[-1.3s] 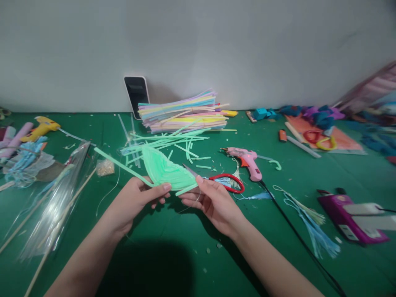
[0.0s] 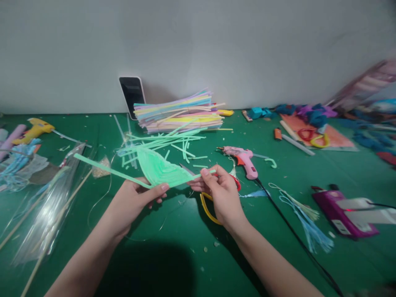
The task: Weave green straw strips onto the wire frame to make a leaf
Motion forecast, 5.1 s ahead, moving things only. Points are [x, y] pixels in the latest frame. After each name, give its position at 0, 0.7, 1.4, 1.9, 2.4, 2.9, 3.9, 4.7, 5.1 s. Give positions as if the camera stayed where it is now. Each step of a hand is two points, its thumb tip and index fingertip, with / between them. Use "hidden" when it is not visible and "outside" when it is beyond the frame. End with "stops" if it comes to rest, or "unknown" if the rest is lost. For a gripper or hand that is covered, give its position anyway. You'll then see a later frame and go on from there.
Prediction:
green woven leaf on wire stem: [161, 172] [160, 171] [161, 172] [161, 170] [160, 170] [158, 169] [161, 172] [164, 173] [170, 168]
right hand: [200, 167]/[206, 176] [194, 172]/[190, 183] [193, 180]/[189, 186] [192, 177]/[192, 183] [195, 179]/[194, 183] [191, 181]/[191, 181] [191, 184]/[189, 186] [186, 187]/[186, 188] [188, 181]/[190, 186]

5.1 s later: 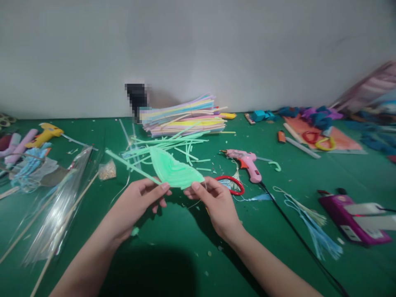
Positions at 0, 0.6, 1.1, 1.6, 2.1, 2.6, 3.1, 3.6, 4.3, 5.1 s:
green woven leaf on wire stem: [173, 171] [183, 198] [193, 231] [194, 205] [189, 196] [176, 194] [175, 193] [175, 193] [184, 189] [179, 194]
left hand: [172, 185]/[169, 195] [169, 196]/[160, 212] [181, 215]/[177, 225] [178, 192]/[177, 193] [183, 188]/[179, 187] [173, 183]/[171, 178] [174, 184]/[167, 182] [175, 185]/[165, 179] [188, 190]/[181, 181] [179, 184]/[173, 175]
right hand: [191, 184]/[193, 189] [210, 175]/[206, 167] [203, 174]/[191, 174] [220, 167]/[209, 169] [223, 166]/[211, 165] [201, 182]/[201, 178] [200, 182]/[205, 185] [201, 180]/[206, 183] [204, 178]/[208, 185] [200, 184]/[197, 183]

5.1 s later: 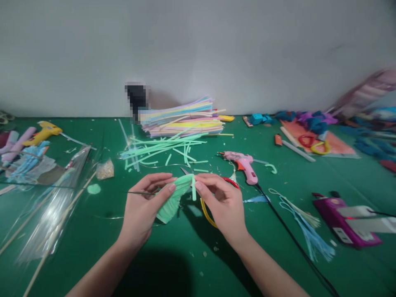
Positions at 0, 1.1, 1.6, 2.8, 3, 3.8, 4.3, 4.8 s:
green woven leaf on wire stem: [176, 194] [173, 205] [176, 193] [174, 202] [177, 195] [174, 190] [176, 191] [177, 195]
left hand: [177, 184]/[170, 176] [181, 193]/[176, 183] [178, 186]/[177, 183] [173, 183]/[171, 187] [172, 181]/[176, 180] [169, 180]/[169, 180] [169, 182]/[170, 182] [172, 185]/[172, 186]
right hand: [197, 184]/[194, 183] [190, 190]/[190, 187] [197, 180]/[198, 182] [195, 181]/[197, 187] [198, 180]/[199, 186] [200, 183]/[197, 188] [194, 187]/[192, 184] [192, 188]/[191, 186]

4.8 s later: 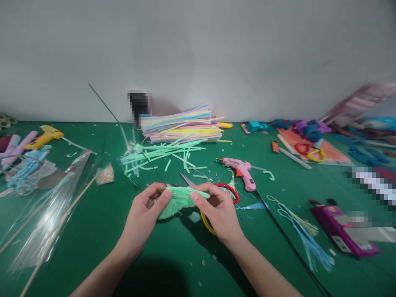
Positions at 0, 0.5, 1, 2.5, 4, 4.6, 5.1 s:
left hand: [172, 191]/[172, 192] [174, 193]/[174, 196] [177, 194]/[176, 196] [170, 187]/[169, 190] [171, 189]/[171, 192] [172, 188]/[171, 192] [170, 187]/[165, 176]
right hand: [191, 194]/[190, 192] [186, 198]/[187, 196] [186, 201]/[189, 199] [197, 189]/[190, 188] [201, 187]/[197, 192] [199, 188]/[197, 195] [206, 182]/[203, 190]

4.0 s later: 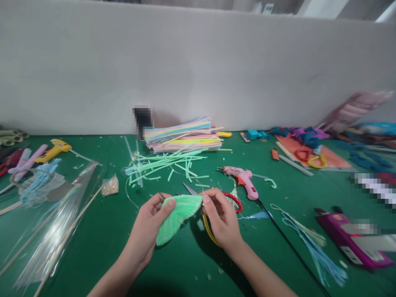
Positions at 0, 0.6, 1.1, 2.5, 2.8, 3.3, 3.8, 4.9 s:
green woven leaf on wire stem: [176, 213] [176, 213] [182, 208] [201, 188] [198, 192] [206, 185] [197, 193] [199, 198]
left hand: [176, 199]/[175, 202] [176, 199]/[175, 202] [174, 197]/[168, 186] [175, 205]/[174, 199] [175, 204]/[173, 207] [163, 197]/[166, 198] [166, 200]/[176, 194] [184, 209]/[180, 203]
right hand: [204, 197]/[200, 202] [202, 198]/[201, 205] [209, 192]/[206, 200] [200, 197]/[207, 190] [195, 202]/[204, 198] [205, 195]/[213, 195] [197, 203]/[201, 194] [190, 205]/[190, 201]

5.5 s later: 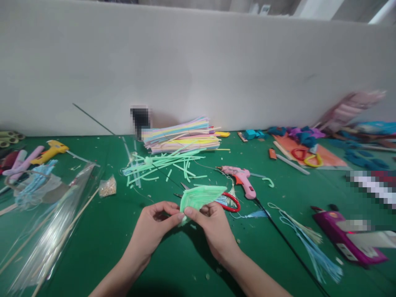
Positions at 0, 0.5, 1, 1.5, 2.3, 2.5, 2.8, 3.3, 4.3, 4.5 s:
green woven leaf on wire stem: [197, 199] [197, 198] [196, 198] [193, 201] [205, 197] [191, 194] [179, 196] [168, 202] [168, 201] [167, 197]
left hand: [185, 214]/[179, 216] [186, 215]/[180, 218] [187, 220]/[182, 226] [179, 207]/[175, 210] [189, 216]/[189, 212] [176, 204]/[175, 211] [163, 197]/[164, 201] [180, 208]/[177, 198] [180, 209]/[177, 205] [178, 207]/[175, 206]
right hand: [184, 209]/[195, 211] [183, 213]/[193, 208] [183, 210]/[194, 207] [180, 213]/[185, 205] [193, 199]/[194, 195] [195, 199]/[193, 191] [202, 191]/[197, 190] [187, 207]/[189, 203] [186, 210]/[190, 207] [185, 211]/[190, 208]

